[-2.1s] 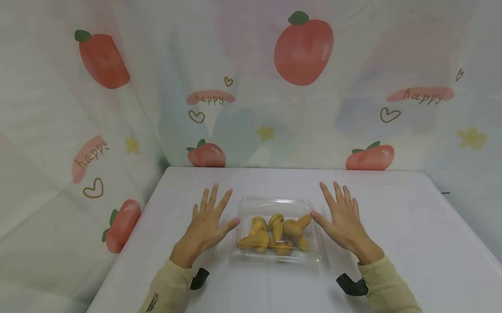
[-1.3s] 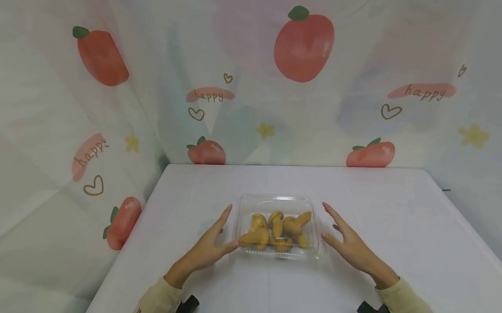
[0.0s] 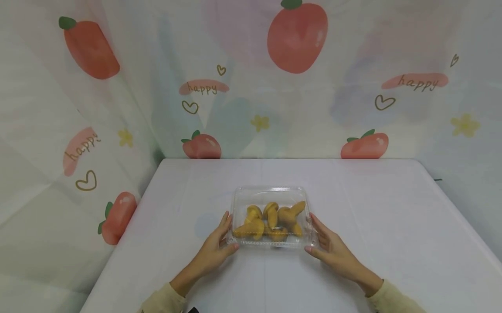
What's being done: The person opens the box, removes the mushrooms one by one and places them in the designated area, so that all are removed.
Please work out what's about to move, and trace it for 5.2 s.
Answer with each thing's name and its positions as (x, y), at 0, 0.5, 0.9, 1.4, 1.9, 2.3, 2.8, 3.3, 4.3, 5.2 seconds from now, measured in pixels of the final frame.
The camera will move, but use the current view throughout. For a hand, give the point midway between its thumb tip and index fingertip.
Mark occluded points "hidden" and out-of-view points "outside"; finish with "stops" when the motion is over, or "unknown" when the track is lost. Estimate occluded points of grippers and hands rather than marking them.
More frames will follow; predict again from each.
left hand: (245, 228) (245, 229) (245, 227) (244, 225) (242, 225) (241, 226) (242, 227) (241, 228) (238, 212) (236, 201)
right hand: (316, 230) (315, 230) (315, 229) (313, 228) (312, 227) (317, 225) (317, 223) (317, 223) (322, 208) (323, 199)

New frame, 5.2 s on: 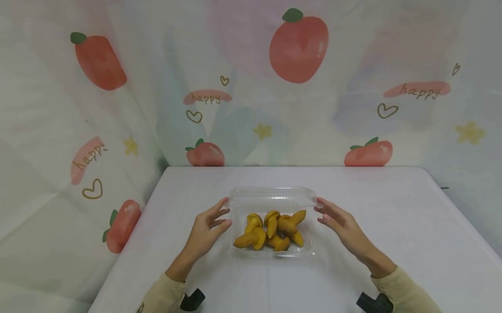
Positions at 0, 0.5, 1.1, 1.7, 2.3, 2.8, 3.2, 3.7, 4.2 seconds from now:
clear plastic clamshell box: (272, 222) (272, 219) (272, 215) (271, 211) stops
left hand: (239, 208) (239, 202) (239, 192) (243, 180) (243, 175) (243, 173) (245, 176) (246, 180) (245, 183)
right hand: (326, 207) (322, 201) (319, 192) (315, 183) (311, 176) (309, 175) (309, 176) (307, 179) (307, 181)

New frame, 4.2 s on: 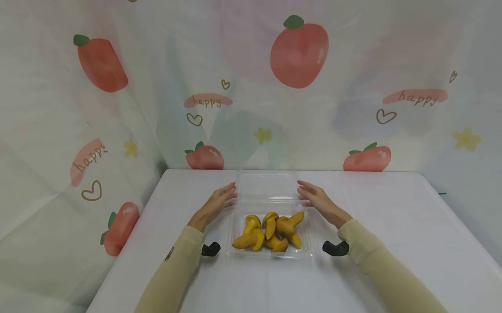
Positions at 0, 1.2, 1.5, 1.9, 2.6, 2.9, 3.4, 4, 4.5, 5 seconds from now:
yellow mushroom: (289, 223) (289, 223) (289, 223) (289, 223) (289, 223) (291, 225) (291, 227) (294, 226) (292, 207) (311, 196)
left hand: (244, 186) (244, 210) (244, 214) (247, 217) (246, 217) unknown
right hand: (306, 184) (309, 195) (306, 199) (301, 206) (299, 222) (298, 225) (297, 225) (295, 224) (299, 206) (315, 194)

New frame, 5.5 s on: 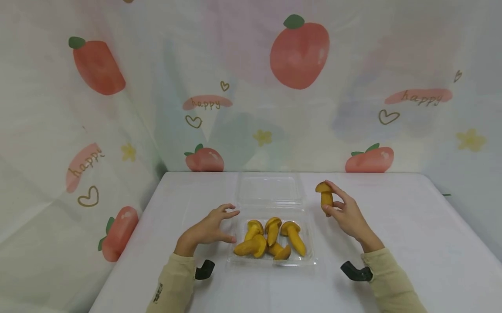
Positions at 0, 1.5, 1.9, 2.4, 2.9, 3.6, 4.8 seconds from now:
yellow mushroom: (325, 197) (321, 214) stops
right hand: (331, 194) (328, 210) (333, 208) (331, 203) (311, 209) (281, 227) (278, 228)

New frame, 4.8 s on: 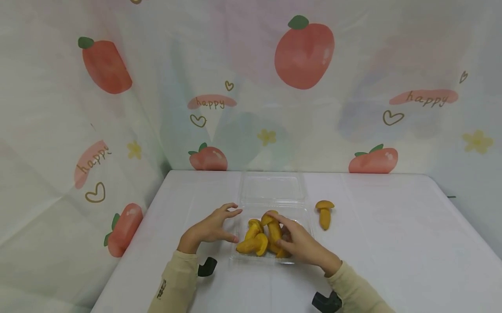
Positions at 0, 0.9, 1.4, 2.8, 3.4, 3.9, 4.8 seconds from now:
yellow mushroom: (274, 227) (300, 206) (318, 199) (345, 204) (347, 211) stops
right hand: (280, 227) (306, 207) (324, 199) (351, 201) (354, 208) stops

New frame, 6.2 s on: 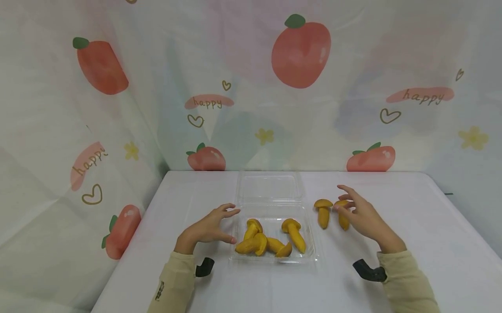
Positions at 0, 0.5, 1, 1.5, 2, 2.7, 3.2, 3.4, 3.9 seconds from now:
yellow mushroom: (295, 234) (295, 234) (295, 234) (295, 234) (293, 233) (294, 229) (297, 218) (299, 215) (303, 212)
right hand: (342, 196) (328, 199) (308, 210) (296, 224) (295, 231) (297, 226) (301, 214) (303, 211) (309, 208)

